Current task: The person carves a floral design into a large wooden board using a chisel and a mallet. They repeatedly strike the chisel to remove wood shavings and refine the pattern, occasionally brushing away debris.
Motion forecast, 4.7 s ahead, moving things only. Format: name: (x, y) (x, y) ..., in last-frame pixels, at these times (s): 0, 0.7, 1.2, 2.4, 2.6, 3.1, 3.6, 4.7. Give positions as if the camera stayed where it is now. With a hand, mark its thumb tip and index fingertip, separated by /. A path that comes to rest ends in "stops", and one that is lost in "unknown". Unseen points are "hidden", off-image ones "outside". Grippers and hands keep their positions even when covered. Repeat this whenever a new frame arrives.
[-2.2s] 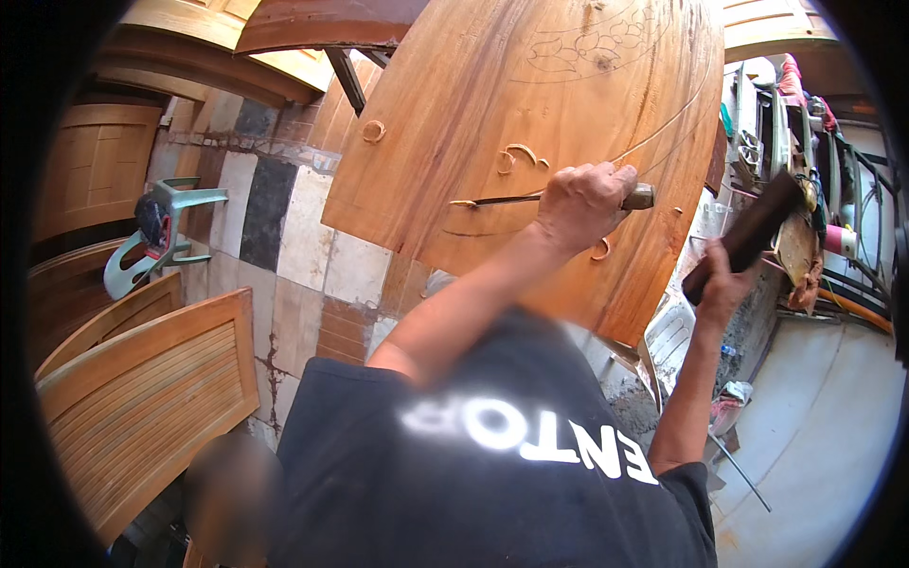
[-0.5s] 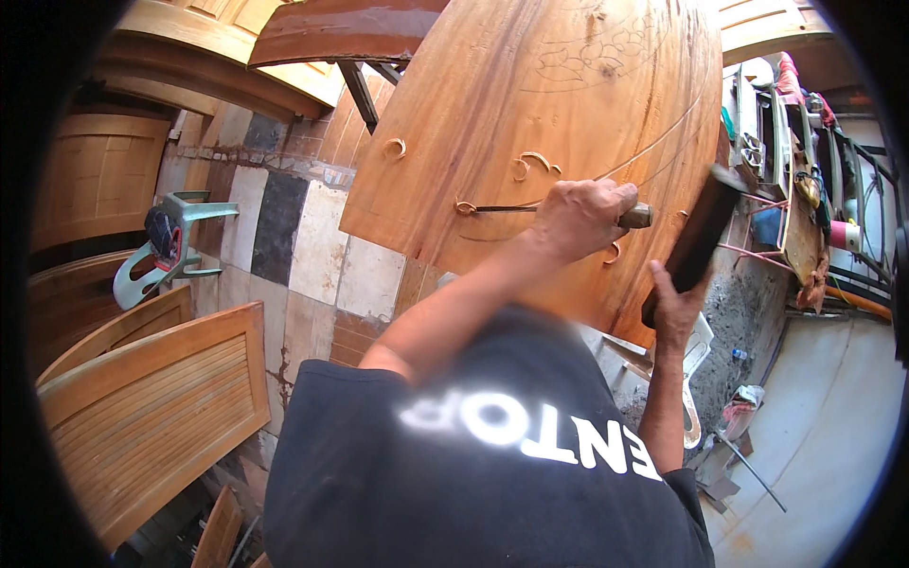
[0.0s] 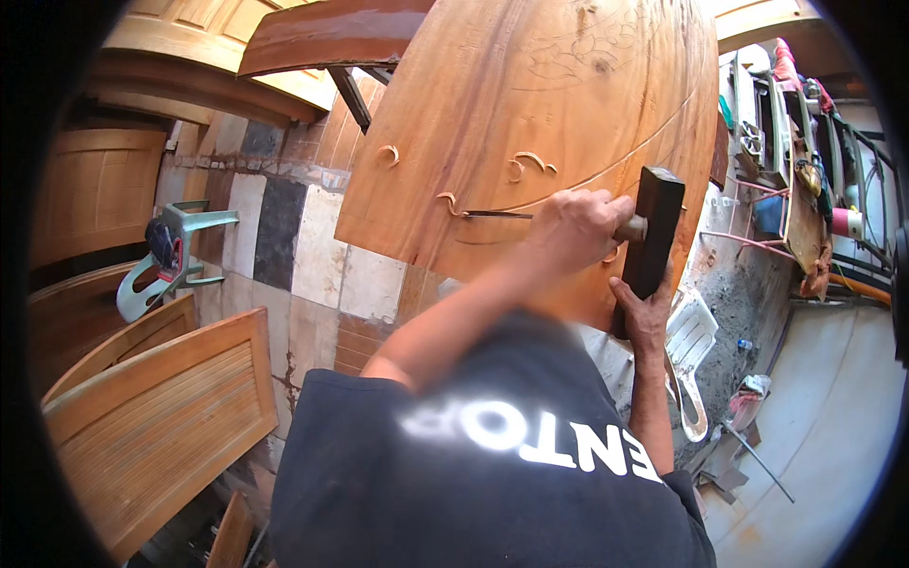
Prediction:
wood-handled chisel: (557, 220) (388, 235) (376, 210) (362, 207) (363, 204) (363, 207) (366, 199) (368, 198)
dark wooden block mallet: (648, 250) (634, 266) (640, 280) stops
left hand: (620, 234)/(612, 219) (447, 209)/(436, 174) (432, 168)/(402, 148) (420, 159)/(396, 148) (421, 154)/(398, 143) (421, 157)/(395, 145) (416, 146)/(389, 129) (418, 147)/(392, 130)
right hand: (622, 279)/(663, 245) (619, 307)/(660, 260) (765, 520)/(819, 438) (580, 494)/(583, 468) unknown

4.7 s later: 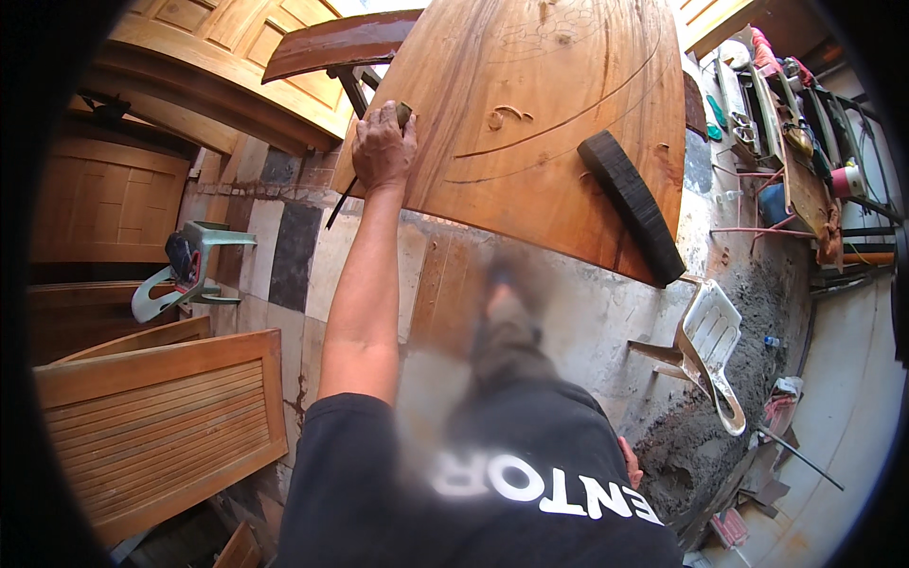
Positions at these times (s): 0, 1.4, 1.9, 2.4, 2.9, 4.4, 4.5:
wood-handled chisel: (369, 165) (367, 164) (367, 165) (373, 165) (368, 157) (291, 175) (288, 174)
left hand: (412, 118)/(390, 105) (409, 118)/(388, 106) (409, 120)/(391, 107) (422, 142)/(406, 122) (400, 140)/(406, 118) (327, 114)/(308, 81) (324, 112)/(305, 81)

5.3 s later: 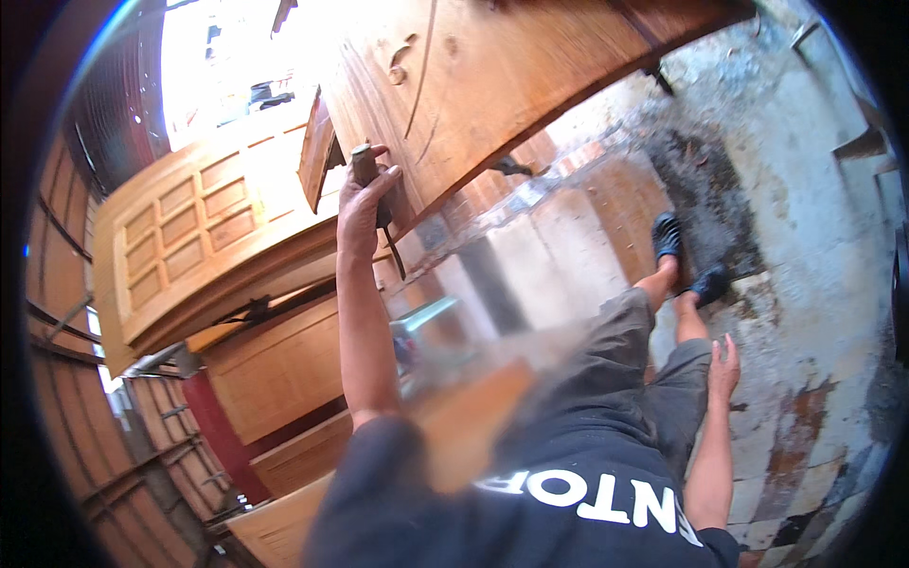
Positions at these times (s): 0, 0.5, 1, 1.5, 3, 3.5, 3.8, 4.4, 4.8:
wood-handled chisel: (381, 210) (399, 191) (414, 187) (421, 189) (431, 186) (427, 189) (429, 187) (428, 188) (383, 199)
left hand: (397, 171)/(384, 152) (424, 157)/(407, 141) (428, 151)/(405, 137) (427, 130)/(417, 131) (435, 119)/(426, 128) (433, 122)/(423, 130) (434, 122)/(424, 129) (436, 124)/(427, 130) (416, 154)/(411, 163)
right hand: (717, 343)/(728, 334) (768, 358)/(778, 348) (782, 335)/(791, 324) (776, 323)/(787, 310) (791, 321)/(800, 307) (790, 320)/(798, 306) (790, 324)/(799, 309) (787, 325)/(797, 311) (750, 351)/(760, 341)

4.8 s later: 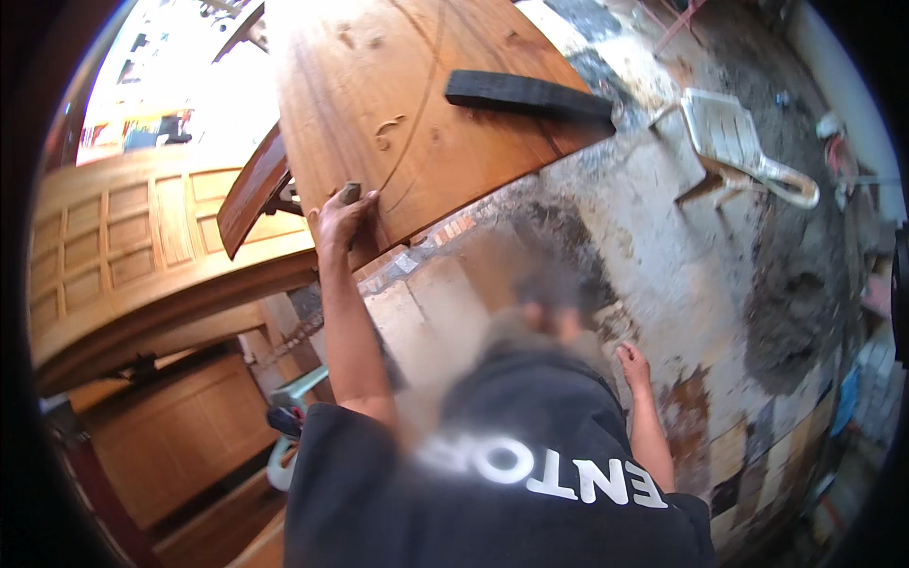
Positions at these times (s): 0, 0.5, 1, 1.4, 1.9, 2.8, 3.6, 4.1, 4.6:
wood-handled chisel: (337, 227) (330, 233) hidden hidden hidden hidden (284, 287) (279, 296) (283, 296)
left hand: (376, 194)/(364, 201) (345, 197)/(335, 197) unknown
right hand: (619, 349)/(626, 343) (575, 348)/(585, 343) (577, 350)/(584, 347) (586, 347)/(591, 344) (588, 347)/(592, 343) (586, 350)/(591, 347) (594, 361)/(596, 355) (599, 358)/(599, 351) (591, 353)/(594, 348)

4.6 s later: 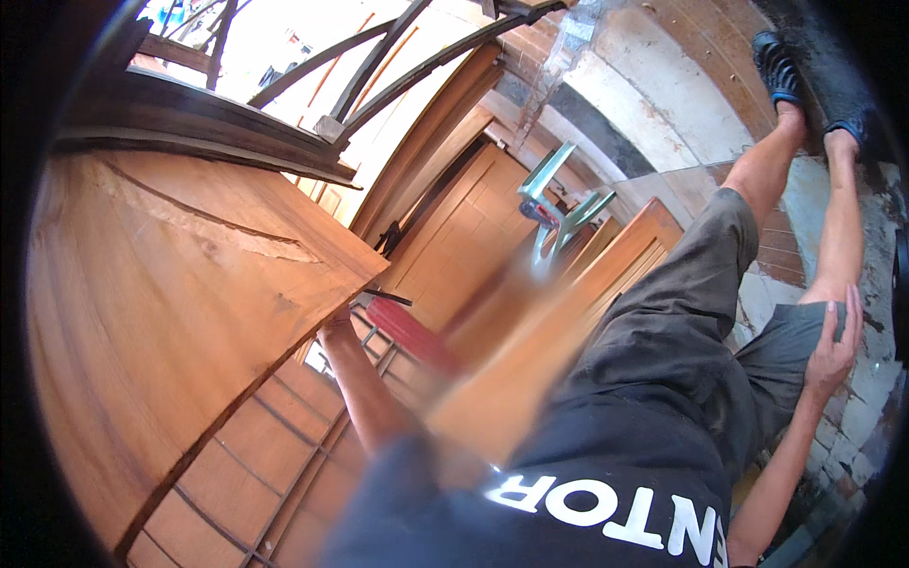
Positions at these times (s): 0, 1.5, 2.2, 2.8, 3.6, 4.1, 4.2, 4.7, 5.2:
wood-handled chisel: (375, 291) (386, 258) (387, 224) (381, 228) (387, 215) (379, 217) (378, 218) (372, 232) (381, 254)
left hand: (308, 277)/(308, 262) (332, 244)/(340, 226) (346, 210)/(357, 192) (342, 214)/(356, 196) (345, 202)/(360, 182) (350, 201)/(363, 190) (350, 202)/(363, 191) (345, 212)/(358, 213) (345, 242)/(369, 226)

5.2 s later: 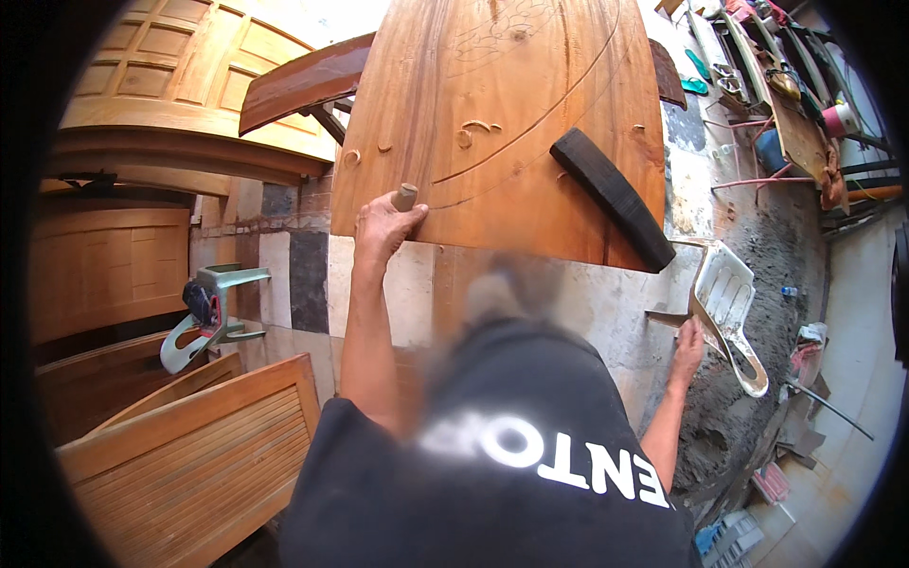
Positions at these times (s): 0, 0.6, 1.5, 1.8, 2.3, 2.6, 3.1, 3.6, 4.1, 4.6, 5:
wood-handled chisel: (386, 227) (399, 217) (406, 244) (407, 234) (526, 212) (512, 211) (520, 199) (537, 179) (526, 145) (566, 161) (618, 154)
dark wooden block mallet: (615, 197) (610, 189) (692, 158) (681, 156) (844, 296) (777, 311) (768, 252) (759, 196) (754, 119) (724, 48) (710, 12)
left hand: (424, 209)/(410, 213) (447, 193)/(435, 171) (447, 207)/(433, 198) (446, 197)/(427, 181) (580, 207)/(556, 141) (567, 200)/(537, 136) (566, 178)/(512, 128) (569, 153)/(510, 125) (552, 119)/(486, 110) (560, 135)/(519, 136) (595, 117)/(549, 132)
right hand: (688, 325)/(693, 318) (622, 243)/(646, 196) (679, 188)/(674, 177) (649, 193)/(654, 180) (819, 302)/(835, 281) (755, 312)/(750, 311) (748, 272)/(760, 259) (747, 222)/(755, 207) (749, 145)/(752, 130) (729, 72)/(723, 53) (716, 32)/(711, 25)

